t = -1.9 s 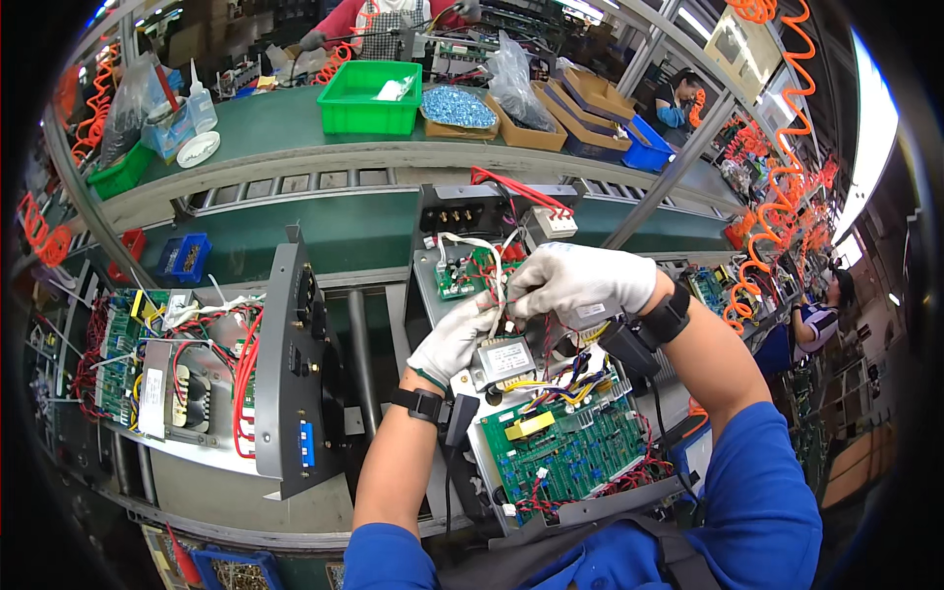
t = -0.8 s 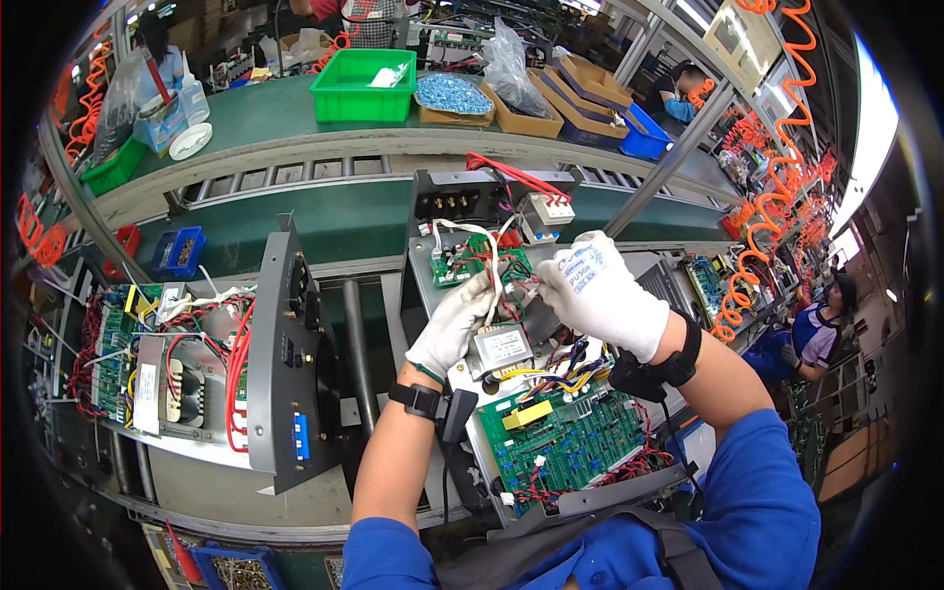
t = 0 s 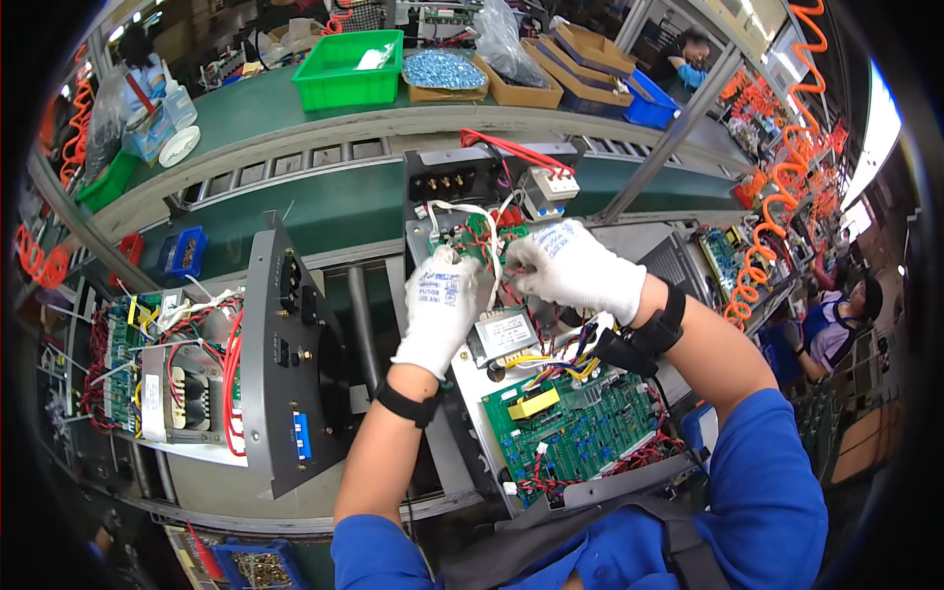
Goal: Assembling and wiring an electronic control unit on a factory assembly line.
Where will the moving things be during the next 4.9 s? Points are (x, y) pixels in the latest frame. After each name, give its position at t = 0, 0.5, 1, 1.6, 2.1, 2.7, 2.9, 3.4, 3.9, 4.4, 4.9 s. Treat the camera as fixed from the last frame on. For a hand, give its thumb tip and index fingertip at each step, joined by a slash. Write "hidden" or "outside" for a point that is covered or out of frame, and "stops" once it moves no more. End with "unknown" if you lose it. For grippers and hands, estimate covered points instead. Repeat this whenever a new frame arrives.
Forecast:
long red-black twisted wire: (516, 289) (498, 294) (493, 285) (498, 285) (504, 299) (507, 287) (511, 289) (507, 293) (503, 293) (499, 287) (499, 285)
left hand: (470, 279)/(471, 268) (453, 261)/(457, 250) (448, 258)/(449, 244) (448, 256)/(447, 242) (441, 268)/(454, 251) (468, 277)/(472, 261) (478, 274)/(476, 263) (486, 278)/(482, 273) (464, 261)/(462, 252) (463, 250)/(463, 245) (466, 252)/(463, 239)
right hand: (525, 285)/(523, 270) (519, 257)/(517, 257) (514, 254)/(514, 253) (516, 254)/(517, 251) (520, 261)/(522, 259) (529, 252)/(537, 255) (525, 257)/(536, 258) (518, 263)/(526, 263) (507, 251)/(515, 260) (506, 238)/(512, 247) (509, 239)/(517, 243)

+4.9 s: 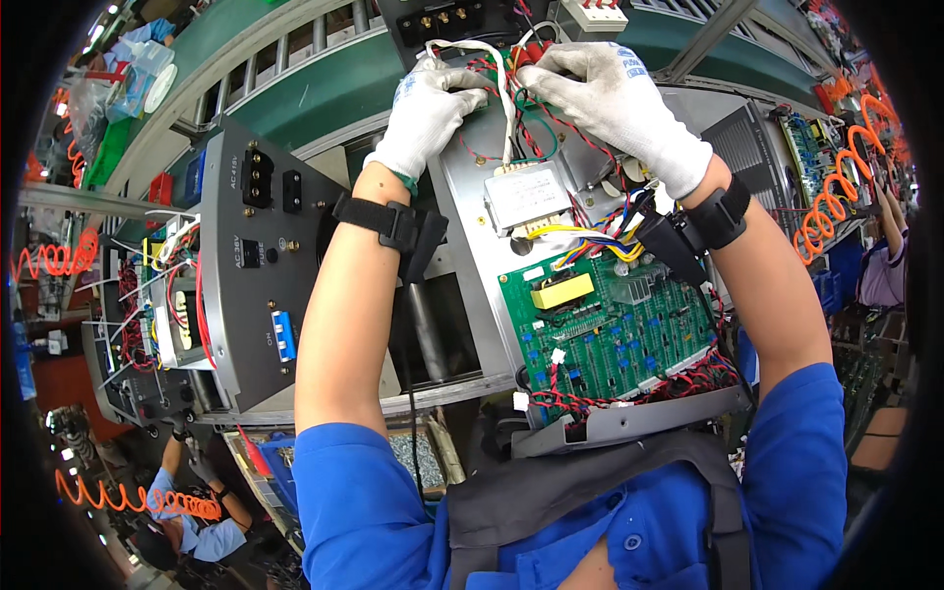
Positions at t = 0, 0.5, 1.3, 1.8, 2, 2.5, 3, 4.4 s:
gray front panel with meters and knobs: (637, 420) (637, 420) (637, 420) (637, 420) (637, 420) (636, 421) (638, 467) (624, 462)
long red-black twisted wire: (528, 137) (530, 139) (532, 144) (547, 142) (548, 144) (556, 165) stops
left hand: (483, 100)/(480, 87) (475, 99)/(474, 87) (473, 100)/(470, 88) (477, 95)/(472, 89) (473, 103)/(469, 92) (525, 471)/(514, 420) (509, 490)/(527, 465) (518, 499)/(530, 470)
right hand: (527, 78)/(544, 84) (522, 78)/(539, 88) (521, 79)/(544, 101) (519, 80)/(532, 92) (518, 78)/(526, 83) (721, 438)/(730, 371) (728, 448)/(741, 433) (720, 400)/(708, 380)

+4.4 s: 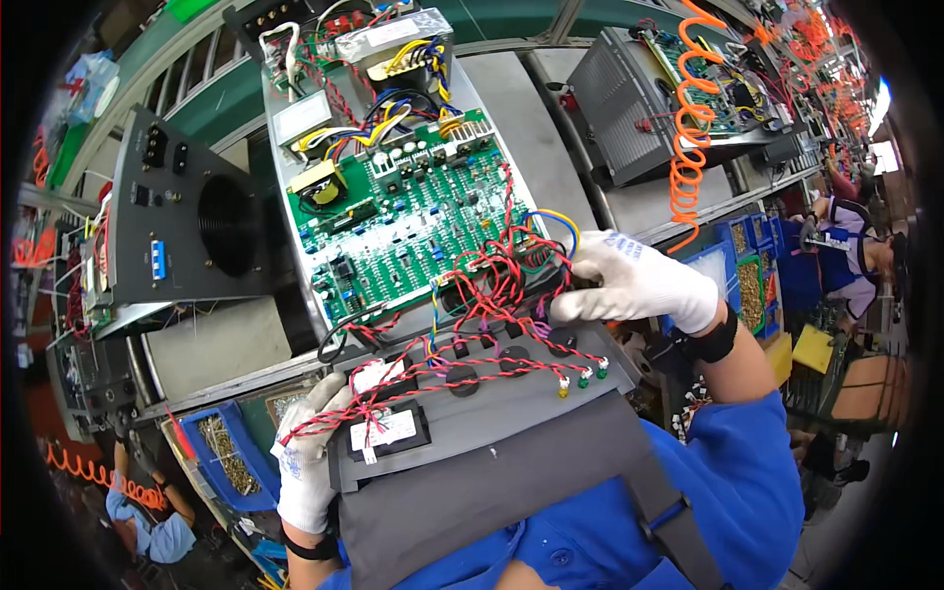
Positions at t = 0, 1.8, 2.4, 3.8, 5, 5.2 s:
gray front panel with meters and knobs: (479, 401) (466, 385) stops
black cable: (336, 339) (336, 339) hidden hidden (310, 313) (317, 309)
left hand: (346, 428)/(348, 391) (330, 213)/(337, 174) (461, 342)/(466, 333) (362, 287)/(355, 273) (314, 318)/(323, 325) (312, 321)/(319, 326)
right hand: (558, 302)/(552, 288) (631, 189)/(603, 192) (514, 296)/(521, 271) (387, 297)/(375, 278) (418, 292)/(426, 279) (410, 293)/(421, 279)

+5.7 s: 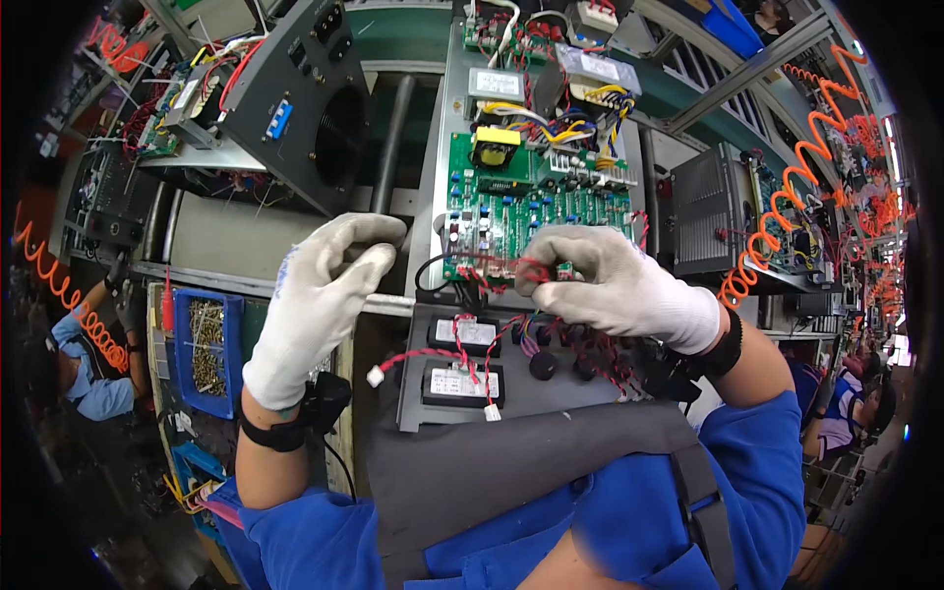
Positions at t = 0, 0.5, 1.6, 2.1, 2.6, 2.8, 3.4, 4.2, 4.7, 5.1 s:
red-black meter lead with white plug: (410, 355) (410, 355) (466, 276) (471, 276) (430, 277) (478, 297) (471, 331) (463, 365) (463, 361) (446, 328)
red-black twisted lead with white plug: (488, 386) (488, 386) (488, 386) (477, 387) (493, 314) (485, 297) (479, 290) (458, 279) (467, 271) (478, 279)
left hand: (380, 252)/(392, 228) (502, 195)/(509, 172) (456, 279)/(461, 262) (460, 278)/(470, 262) (441, 281)/(449, 267) (475, 304)/(483, 268) (466, 334)/(463, 324) (458, 339)/(452, 334) (452, 345)/(444, 340) (447, 305)/(454, 276)
right hand: (537, 292)/(522, 288) (544, 227)/(540, 170) (540, 278)/(547, 271) (524, 335)/(518, 322) (501, 305)/(484, 290) (501, 295)/(496, 269) (514, 289)/(516, 275) (499, 278)/(508, 266) (496, 294)/(502, 273) (499, 270)/(490, 250)

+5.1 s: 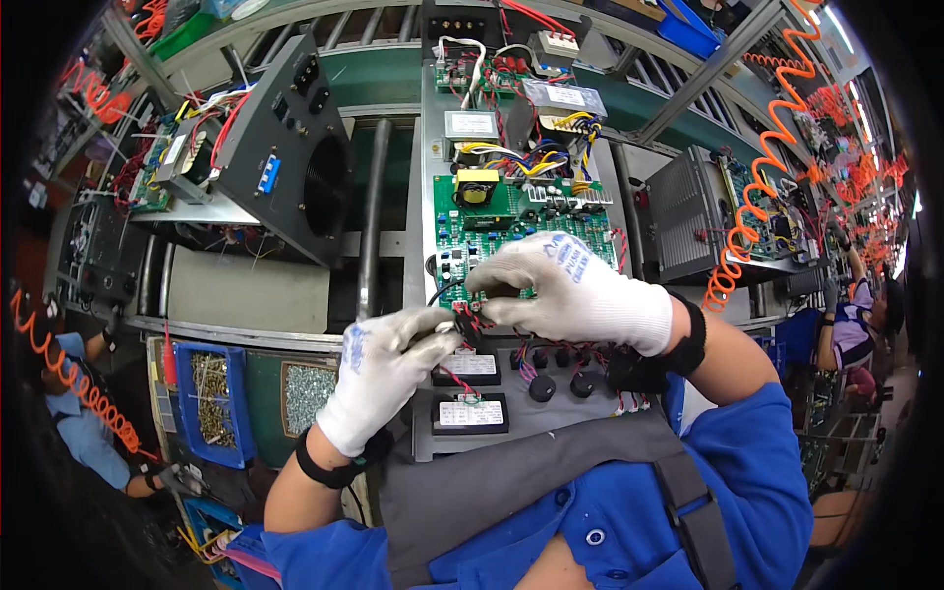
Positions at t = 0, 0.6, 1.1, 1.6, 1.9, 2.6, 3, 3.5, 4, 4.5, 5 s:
red-black meter lead with white plug: (448, 361) (461, 382) (462, 384) (478, 329) (487, 339) (458, 388) (432, 391) (440, 358) (447, 354) (448, 356) (470, 361)
red-black twisted lead with white plug: (475, 313) (520, 296) (489, 314) hidden hidden hidden hidden hidden hidden hidden hidden
left hand: (447, 340)/(450, 312) (487, 311)/(481, 216) (457, 321)/(466, 286) (483, 341)/(494, 314) (480, 348)/(474, 337) (437, 379)/(442, 349) (423, 413)/(424, 384) (441, 377)/(446, 372) (447, 372)/(451, 370) (449, 377)/(452, 372) (456, 383)/(451, 390)
right hand: (492, 302)/(482, 284) (521, 311)/(490, 281) (523, 313)/(514, 298) (519, 334)/(504, 319) (535, 326)/(518, 306) (513, 295)/(514, 289) (522, 308)/(530, 299) (532, 299)/(528, 292) (536, 297)/(530, 288) (533, 301)/(530, 294) (529, 299)/(514, 290)

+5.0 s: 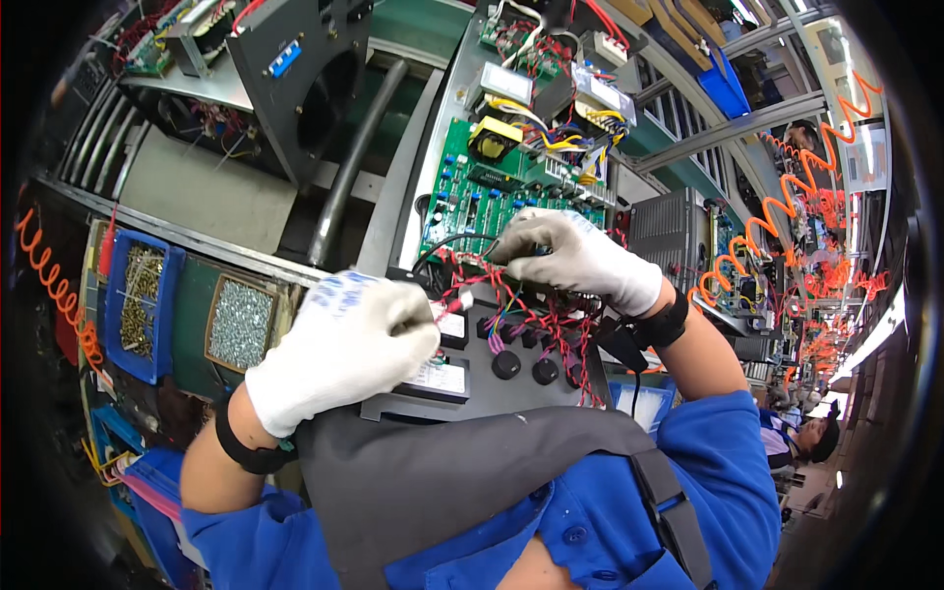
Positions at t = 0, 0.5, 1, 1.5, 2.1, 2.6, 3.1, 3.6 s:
gray front panel with meters and knobs: (491, 367) (491, 367) (491, 367) (496, 362) (519, 347) (514, 348) (515, 360) (510, 369)
black cable: (454, 239) (454, 239) (454, 239) (454, 239) (448, 254) (441, 266) stops
red-black meter lead with white plug: (447, 311) (473, 285) (479, 287) (458, 301) stops
left hand: (424, 333)/(413, 341) (464, 303)/(439, 320) (478, 295)/(459, 328) (349, 358)/(388, 326) (382, 352)/(407, 303) (390, 351)/(407, 305) (374, 351)/(401, 315) (356, 345)/(396, 321)
right hand: (512, 269)/(497, 256) (504, 278)/(490, 239) (507, 283)/(496, 263) (502, 269)/(492, 254) (498, 276)/(487, 261) (508, 283)/(493, 269) (547, 245)/(522, 228) (523, 293)/(497, 258)

